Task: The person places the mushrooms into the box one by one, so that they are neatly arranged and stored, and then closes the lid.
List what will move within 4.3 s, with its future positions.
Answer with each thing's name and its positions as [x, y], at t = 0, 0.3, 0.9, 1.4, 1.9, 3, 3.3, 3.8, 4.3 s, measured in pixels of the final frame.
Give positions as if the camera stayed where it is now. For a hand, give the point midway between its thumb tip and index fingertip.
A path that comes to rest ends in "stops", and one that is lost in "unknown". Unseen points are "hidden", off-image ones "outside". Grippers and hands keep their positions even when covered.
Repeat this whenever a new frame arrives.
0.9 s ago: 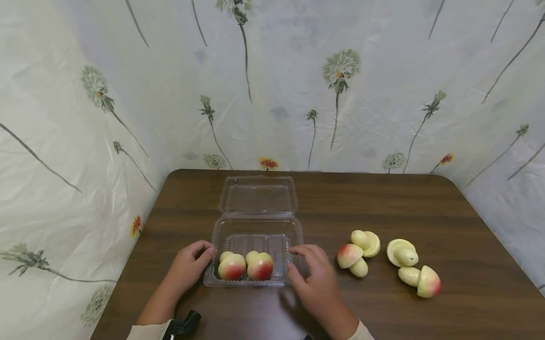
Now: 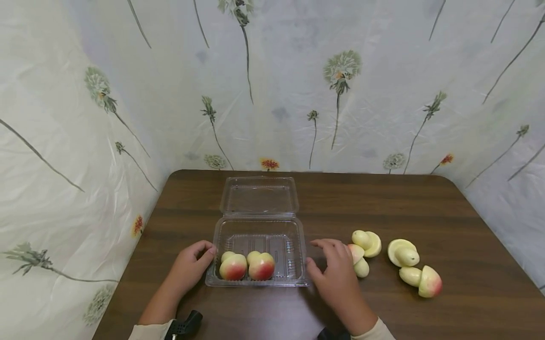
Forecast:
yellow toy mushroom with red-tinted cap: [357, 260] [357, 260] [352, 259] [349, 258] [349, 259] [342, 259] [339, 261] [332, 263] [325, 266]
right hand: [320, 249] [327, 248] [339, 245] [345, 246] [347, 248] [339, 253] [337, 254] [331, 256] [325, 260]

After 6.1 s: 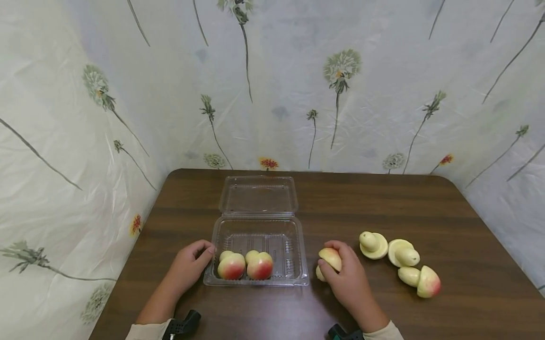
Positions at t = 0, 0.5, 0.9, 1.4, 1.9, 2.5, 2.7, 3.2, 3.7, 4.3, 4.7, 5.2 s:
yellow toy mushroom with red-tinted cap: [328, 263] [326, 263] [326, 260] [326, 258] [327, 255] [328, 255] [328, 255] [326, 257] [318, 262] [308, 264] [304, 264] [297, 263]
right hand: [331, 250] [332, 250] [333, 248] [332, 249] [333, 249] [332, 249] [331, 251] [329, 253] [321, 258] [312, 262] [308, 263] [301, 261]

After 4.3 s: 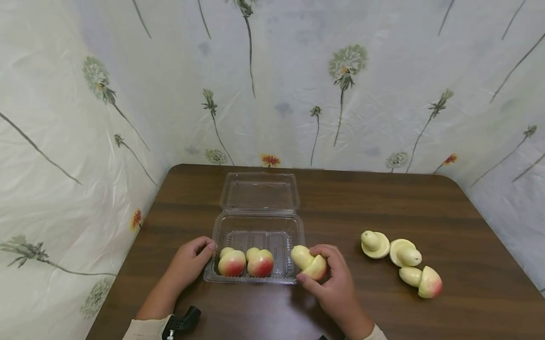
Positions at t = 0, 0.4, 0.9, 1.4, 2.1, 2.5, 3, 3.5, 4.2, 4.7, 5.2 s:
yellow toy mushroom with red-tinted cap: [309, 263] [305, 263] [298, 261] [292, 260] [285, 261] stops
right hand: [313, 261] [309, 262] [302, 259] [294, 258] [286, 256] stops

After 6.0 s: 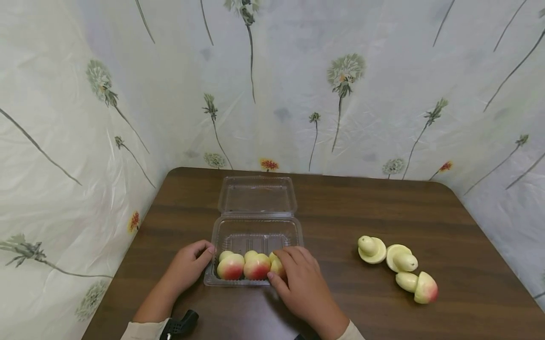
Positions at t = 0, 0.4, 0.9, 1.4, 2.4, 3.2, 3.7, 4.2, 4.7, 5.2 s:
yellow toy mushroom with red-tinted cap: [370, 248] [370, 248] [370, 248] [370, 248] [370, 248] [368, 247] [364, 249] [356, 250] [351, 249] [346, 249]
pale yellow toy mushroom: [401, 259] [401, 259] [401, 259] [401, 259] [401, 259] [401, 259] [401, 254] [413, 258] stops
right hand: [282, 260] [290, 254] [310, 246] [325, 242] [361, 240] [367, 238] [365, 239] [359, 241] [356, 243] [352, 244]

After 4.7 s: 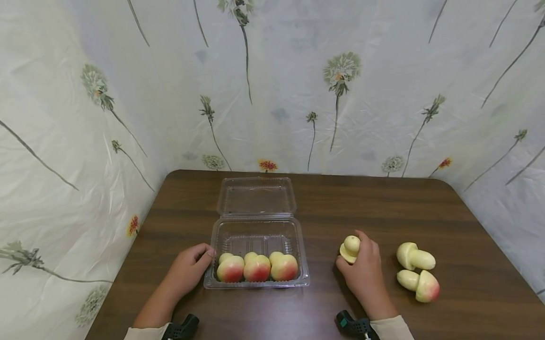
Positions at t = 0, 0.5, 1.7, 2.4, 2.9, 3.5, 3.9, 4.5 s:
yellow toy mushroom with red-tinted cap: [351, 248] [346, 248] [336, 244] [331, 245] [325, 247] [325, 251] [323, 252] [315, 252]
right hand: [357, 242] [352, 243] [343, 241] [342, 240] [340, 239] [343, 240] [341, 240] [332, 237]

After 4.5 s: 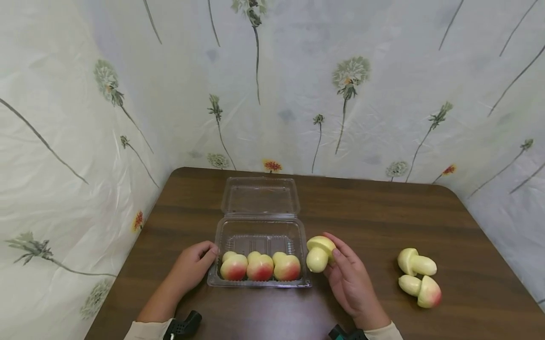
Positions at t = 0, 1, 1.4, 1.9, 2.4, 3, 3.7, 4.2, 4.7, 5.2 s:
yellow toy mushroom with red-tinted cap: [320, 253] [292, 243] [284, 241] [270, 237] [255, 236] [247, 235] [237, 237] stops
right hand: [336, 239] [306, 229] [297, 227] [282, 225] [265, 227] [255, 227] [249, 230] [253, 226] [276, 219] [296, 229]

